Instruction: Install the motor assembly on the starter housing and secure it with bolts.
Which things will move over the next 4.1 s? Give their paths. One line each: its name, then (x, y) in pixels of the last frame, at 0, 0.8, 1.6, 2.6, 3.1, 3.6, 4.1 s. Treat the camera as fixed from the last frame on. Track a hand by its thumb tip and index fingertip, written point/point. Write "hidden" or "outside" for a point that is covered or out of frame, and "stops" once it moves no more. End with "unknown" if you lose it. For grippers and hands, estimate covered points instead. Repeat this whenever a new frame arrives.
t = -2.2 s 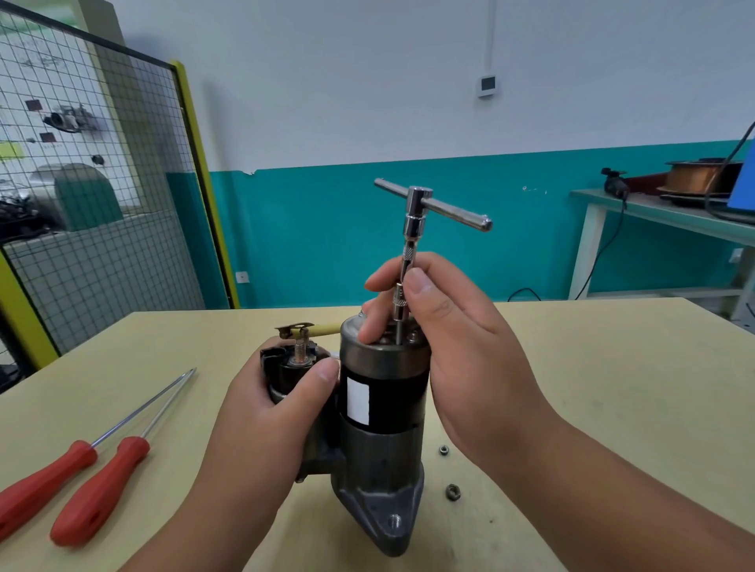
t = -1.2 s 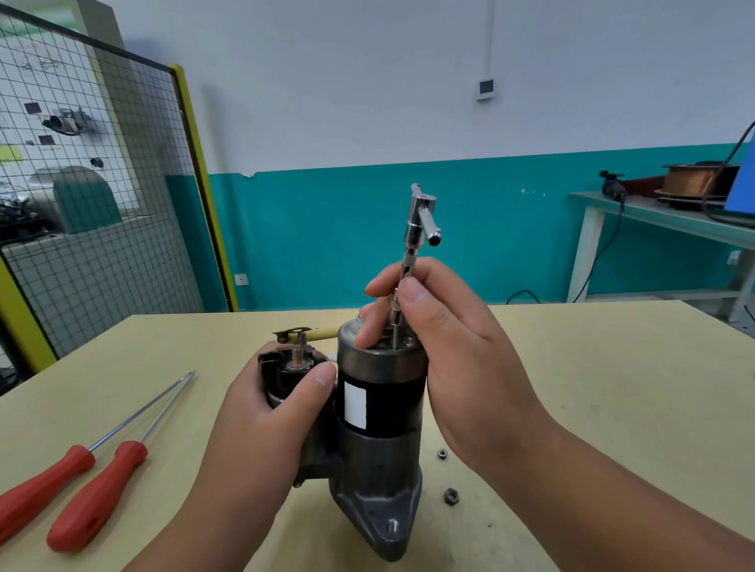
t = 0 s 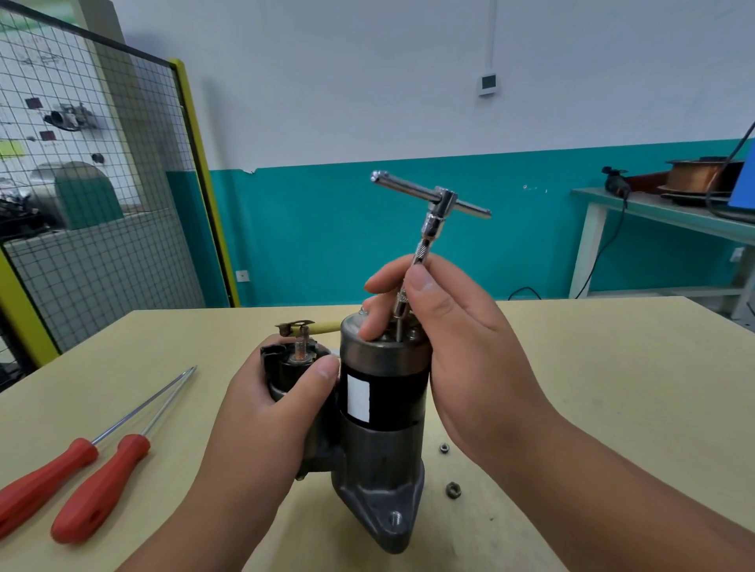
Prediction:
chrome T-handle socket wrench: (432, 226) (408, 224) stops
right hand: (411, 268)/(369, 290) (401, 275)/(366, 290) (401, 273)/(371, 290) (398, 275)/(372, 290) (393, 278)/(370, 287) stops

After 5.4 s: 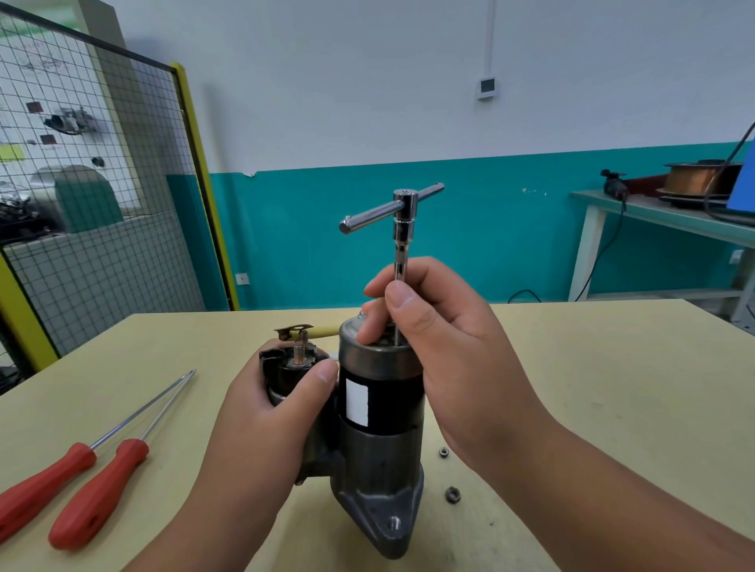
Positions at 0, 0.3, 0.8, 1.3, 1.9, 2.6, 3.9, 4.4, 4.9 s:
right hand: (391, 285)/(367, 294) (391, 284)/(367, 294) (389, 285)/(366, 293) (389, 283)/(368, 290) (389, 286)/(365, 292) (407, 274)/(369, 293) (407, 279)/(366, 288) stops

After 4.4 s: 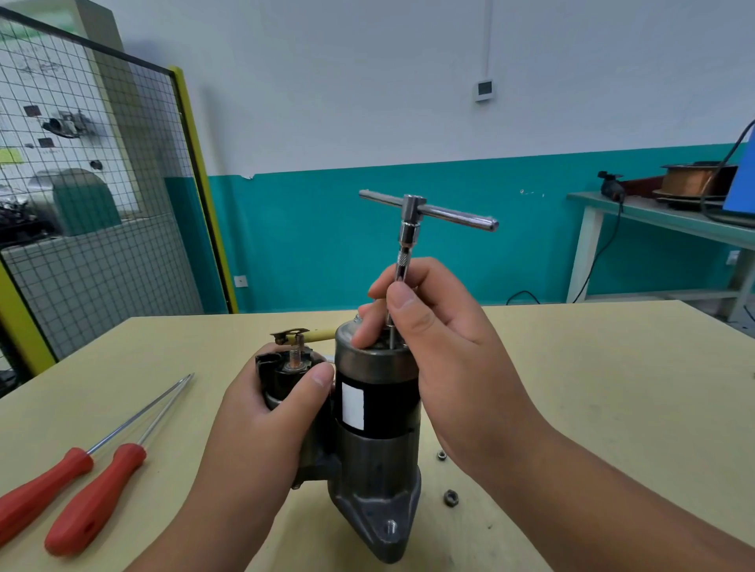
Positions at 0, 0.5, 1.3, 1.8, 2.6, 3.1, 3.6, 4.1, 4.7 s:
chrome T-handle socket wrench: (408, 235) (402, 234) (395, 235) (402, 235) (398, 235) (390, 235) (394, 234) (406, 237) (403, 236)

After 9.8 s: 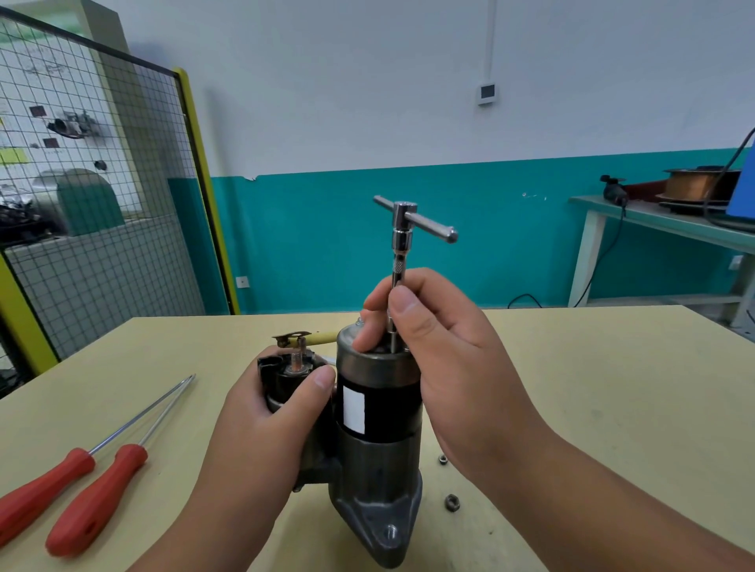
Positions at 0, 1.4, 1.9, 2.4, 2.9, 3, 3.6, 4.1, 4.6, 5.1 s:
chrome T-handle socket wrench: (401, 241) (398, 243) (387, 246) (392, 241) (409, 243) (406, 241) (411, 243) (413, 245) (409, 242) (417, 243)
left hand: (324, 375)/(325, 355) (325, 374)/(326, 354) (326, 377)/(328, 358) (323, 374)/(323, 352) (326, 379)/(328, 357) (325, 378)/(328, 355) (319, 374)/(318, 342) (323, 378)/(325, 354) stops
right hand: (393, 288)/(365, 308) (385, 294)/(366, 310) (391, 292)/(365, 305) (399, 287)/(361, 293) (390, 292)/(371, 302) (396, 291)/(368, 298) (395, 290)/(369, 296) (396, 290)/(374, 305) (406, 286)/(368, 309) (408, 288)/(367, 305)

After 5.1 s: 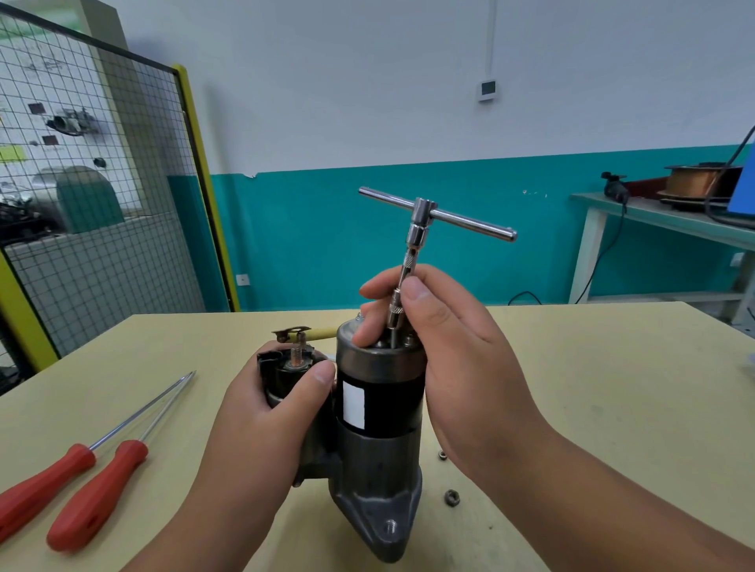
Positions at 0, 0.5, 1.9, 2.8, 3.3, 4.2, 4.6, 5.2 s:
chrome T-handle socket wrench: (416, 237) (409, 237) (399, 237) (380, 242) (395, 236) (421, 239) (409, 237) (400, 239)
right hand: (407, 282)/(366, 299) (389, 280)/(368, 309) (389, 283)/(364, 302) (386, 291)/(364, 299) (396, 285)/(365, 295) (409, 281)/(367, 299) (396, 284)/(364, 299) (391, 285)/(368, 299)

